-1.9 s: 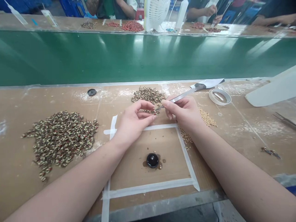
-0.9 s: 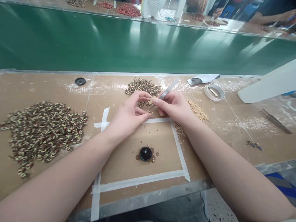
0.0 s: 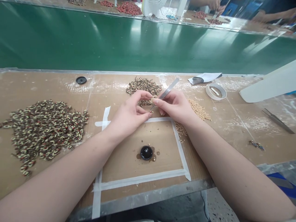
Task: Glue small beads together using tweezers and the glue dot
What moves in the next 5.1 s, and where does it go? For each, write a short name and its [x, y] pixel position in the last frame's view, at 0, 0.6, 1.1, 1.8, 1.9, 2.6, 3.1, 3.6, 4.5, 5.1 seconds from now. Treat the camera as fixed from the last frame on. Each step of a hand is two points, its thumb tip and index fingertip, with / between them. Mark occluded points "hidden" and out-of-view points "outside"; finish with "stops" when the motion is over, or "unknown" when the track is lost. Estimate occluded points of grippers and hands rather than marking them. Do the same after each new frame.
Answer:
metal tweezers: [165, 94] [165, 95] [165, 95] [166, 94] [166, 93] [185, 84] [185, 84] [183, 88] stops
small brown and gold bead piece: [151, 112] [151, 112] [151, 112] [151, 111] [151, 111] hidden hidden [157, 105] [152, 101] [150, 99]
left hand: [150, 114]/[152, 100] [150, 113]/[152, 100] [149, 113]/[153, 100] [149, 113]/[152, 101] [149, 113]/[152, 100] [144, 111]/[149, 103] [145, 104]/[148, 96] [154, 99]/[157, 108] [152, 102]/[148, 106] [152, 98]/[146, 108]
right hand: [149, 101]/[157, 106] [149, 101]/[159, 106] [150, 100]/[159, 108] [151, 100]/[159, 107] [151, 99]/[159, 106] [178, 88]/[186, 96] [180, 89]/[185, 96] [172, 87]/[169, 98] [167, 93]/[162, 100] [167, 91]/[161, 99]

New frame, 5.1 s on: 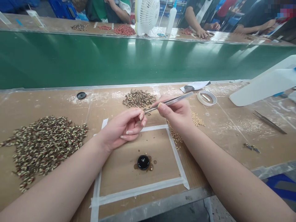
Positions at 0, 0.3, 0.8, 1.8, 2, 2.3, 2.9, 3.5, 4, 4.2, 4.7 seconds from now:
metal tweezers: [169, 102] [167, 101] [165, 103] [165, 105] [166, 105] [165, 106] [168, 102] [168, 104] [164, 106] [166, 107] [164, 112]
small brown and gold bead piece: [143, 111] [146, 114] [146, 117] [146, 121] [147, 121] hidden hidden hidden hidden hidden hidden
small brown and gold bead piece: hidden hidden hidden hidden hidden hidden hidden [136, 109] [145, 112] [143, 111] [140, 110]
left hand: [145, 110]/[140, 119] [148, 113]/[144, 123] [148, 115]/[144, 127] [149, 116]/[145, 130] [146, 113]/[144, 127] [125, 111]/[122, 117] [78, 127]/[76, 131] [138, 106]/[131, 110] [150, 109]/[141, 112] [147, 107]/[138, 110] [144, 106]/[136, 108]
right hand: [156, 105]/[153, 111] [157, 103]/[153, 110] [155, 106]/[154, 112] [155, 108]/[157, 117] [156, 108]/[158, 117] [158, 106]/[165, 118] [158, 106]/[163, 117] [154, 110]/[160, 119] [150, 111]/[151, 118] [151, 109]/[151, 116] [146, 112]/[150, 119]

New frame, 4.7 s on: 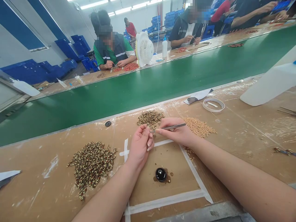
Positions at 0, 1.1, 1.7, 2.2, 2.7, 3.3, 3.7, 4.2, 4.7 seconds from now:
metal tweezers: [169, 128] [167, 151] [167, 151] [173, 122] stops
small brown and gold bead piece: [151, 129] hidden hidden [163, 143] [163, 141] [163, 139] [156, 129] stops
left hand: [152, 126]/[148, 128] [159, 140]/[159, 141] [159, 141]/[160, 142] [158, 146]/[160, 142] [163, 142]/[161, 142] [162, 140]/[161, 140] [156, 130]/[157, 128] [156, 130]/[153, 127] [155, 130]/[151, 127]
right hand: [155, 130]/[160, 135] [161, 166]/[166, 165] [161, 165]/[166, 164] [165, 123]/[172, 129] [164, 124]/[169, 129] [164, 123]/[171, 129] [162, 123]/[169, 129] [160, 123]/[165, 129] [159, 124]/[164, 129]

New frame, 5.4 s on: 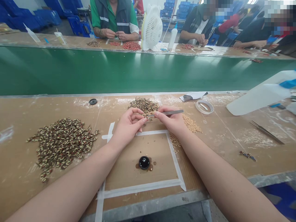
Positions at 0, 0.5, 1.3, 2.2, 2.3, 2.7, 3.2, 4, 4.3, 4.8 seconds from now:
metal tweezers: [166, 113] [165, 113] [166, 114] [172, 106] [171, 105] [172, 105] [170, 105] [173, 103] [171, 103] [167, 105]
right hand: [153, 112]/[157, 119] [153, 112]/[157, 120] [153, 112]/[157, 120] [166, 100]/[160, 106] [167, 99]/[161, 102] [160, 104]/[160, 105] [162, 105]/[162, 105] [161, 101]/[161, 105] [163, 98]/[161, 104] [161, 102]/[162, 108]

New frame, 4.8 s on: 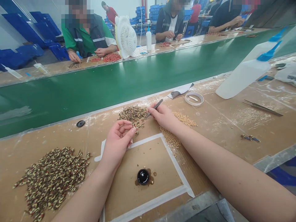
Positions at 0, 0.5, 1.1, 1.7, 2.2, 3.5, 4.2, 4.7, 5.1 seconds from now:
metal tweezers: [154, 109] [154, 110] [154, 109] [152, 116] [171, 114] [184, 146] [145, 116] [150, 115] [150, 116]
left hand: [137, 127]/[129, 124] [137, 127]/[130, 123] [137, 127]/[130, 124] [138, 129]/[133, 125] [138, 129]/[135, 124] [138, 131]/[142, 130] [131, 125]/[135, 134] [133, 124]/[135, 130] [134, 123]/[135, 129]
right hand: [148, 108]/[150, 113] [147, 109]/[149, 114] [147, 108]/[146, 111] [146, 118]/[148, 121] [158, 122]/[159, 122] [172, 147]/[170, 150] [135, 120]/[136, 127] [138, 117]/[137, 122] [137, 118]/[136, 125]

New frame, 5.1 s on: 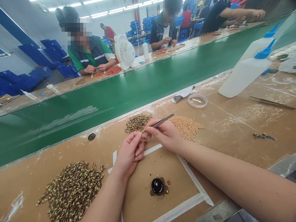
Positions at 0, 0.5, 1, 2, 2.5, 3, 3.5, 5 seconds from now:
metal tweezers: [158, 124] [157, 125] [158, 118] [157, 118] [156, 119] stops
small brown and gold bead piece: [142, 134] [142, 134] [143, 135] [147, 138] [146, 136] stops
left hand: [143, 133]/[144, 138] [143, 133]/[143, 138] [143, 134]/[145, 139] [147, 138]/[145, 139] [146, 138]/[141, 138] [146, 137]/[139, 135] [146, 137]/[139, 135] [144, 137]/[137, 137]
right hand: [146, 127]/[146, 134] [146, 129]/[145, 135] [151, 117]/[150, 125] [150, 117]/[151, 126] [149, 118]/[149, 127] [148, 118]/[149, 127] [148, 119]/[149, 128] [148, 121]/[148, 131]

